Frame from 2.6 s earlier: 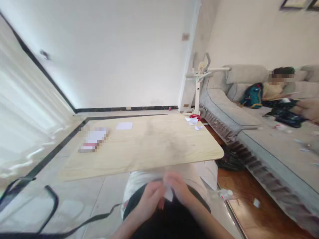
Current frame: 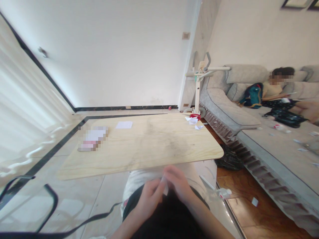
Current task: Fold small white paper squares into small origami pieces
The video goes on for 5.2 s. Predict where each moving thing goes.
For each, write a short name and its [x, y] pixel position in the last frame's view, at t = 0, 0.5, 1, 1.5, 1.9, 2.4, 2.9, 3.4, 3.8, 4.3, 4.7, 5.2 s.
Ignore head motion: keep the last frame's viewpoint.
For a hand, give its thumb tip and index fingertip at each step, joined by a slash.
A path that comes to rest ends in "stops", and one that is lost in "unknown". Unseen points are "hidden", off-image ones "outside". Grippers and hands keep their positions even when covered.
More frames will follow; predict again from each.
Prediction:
left hand: [165, 180]/[163, 197] [166, 181]/[164, 197] [164, 181]/[162, 196] [163, 182]/[163, 196] [162, 181]/[160, 193] [161, 180]/[160, 191] [161, 181]/[160, 194] [163, 182]/[161, 197] [163, 183]/[160, 198] [164, 182]/[161, 196] [163, 180]/[160, 195] [155, 173]/[160, 191]

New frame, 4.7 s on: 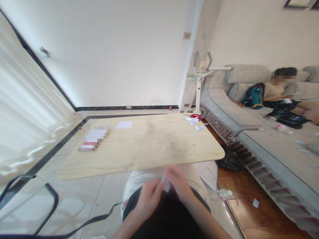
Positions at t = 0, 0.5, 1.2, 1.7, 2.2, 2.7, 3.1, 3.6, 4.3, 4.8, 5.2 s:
left hand: [163, 181]/[161, 196] [155, 174]/[161, 192] [161, 174]/[166, 182] [161, 176]/[167, 178] [161, 176]/[165, 178] [161, 176]/[164, 180] [161, 176]/[165, 179] [161, 176]/[164, 179] [162, 176]/[166, 178] [162, 176]/[159, 182] [163, 178]/[159, 180]

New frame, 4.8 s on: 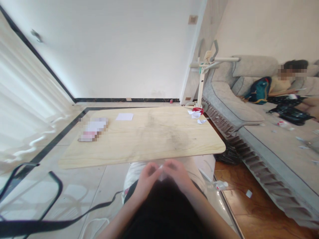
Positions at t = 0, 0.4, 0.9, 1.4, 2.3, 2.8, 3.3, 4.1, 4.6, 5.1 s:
small white folded paper: [162, 173] [162, 172] [161, 170] [161, 170] [161, 167] [161, 166] [160, 167] [160, 172] [161, 176] [162, 178]
left hand: [162, 168]/[159, 173] [163, 170]/[159, 171] [160, 167]/[158, 171] [164, 172]/[165, 174] [163, 171]/[162, 172] [163, 169]/[165, 170] [162, 169]/[164, 170] [161, 169]/[163, 172] stops

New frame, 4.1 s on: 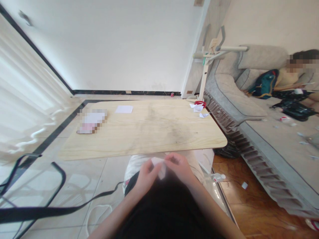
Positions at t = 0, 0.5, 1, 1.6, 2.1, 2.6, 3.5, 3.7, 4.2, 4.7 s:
small white folded paper: [160, 165] [161, 169] [162, 171] [163, 173] [163, 167] [164, 165] [163, 165] [163, 162] stops
left hand: [161, 163]/[163, 165] [162, 163]/[162, 168] [161, 162]/[161, 167] [161, 163]/[162, 165] [157, 159]/[159, 162] [165, 166]/[165, 174] [162, 165]/[163, 166] [162, 165]/[163, 169] [160, 165]/[162, 166] [160, 164]/[162, 169]

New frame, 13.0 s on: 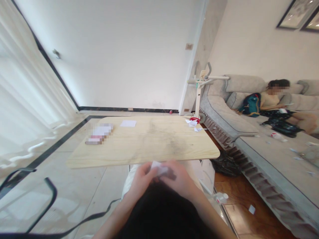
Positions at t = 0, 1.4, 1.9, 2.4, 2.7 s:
left hand: [159, 168]/[161, 170] [162, 171]/[165, 172] [161, 169]/[161, 176] [158, 166]/[159, 176] [159, 169]/[159, 179]
right hand: [164, 179]/[160, 169] [165, 171]/[163, 172] [166, 169]/[166, 172] [163, 170]/[162, 163] [162, 171]/[161, 169]

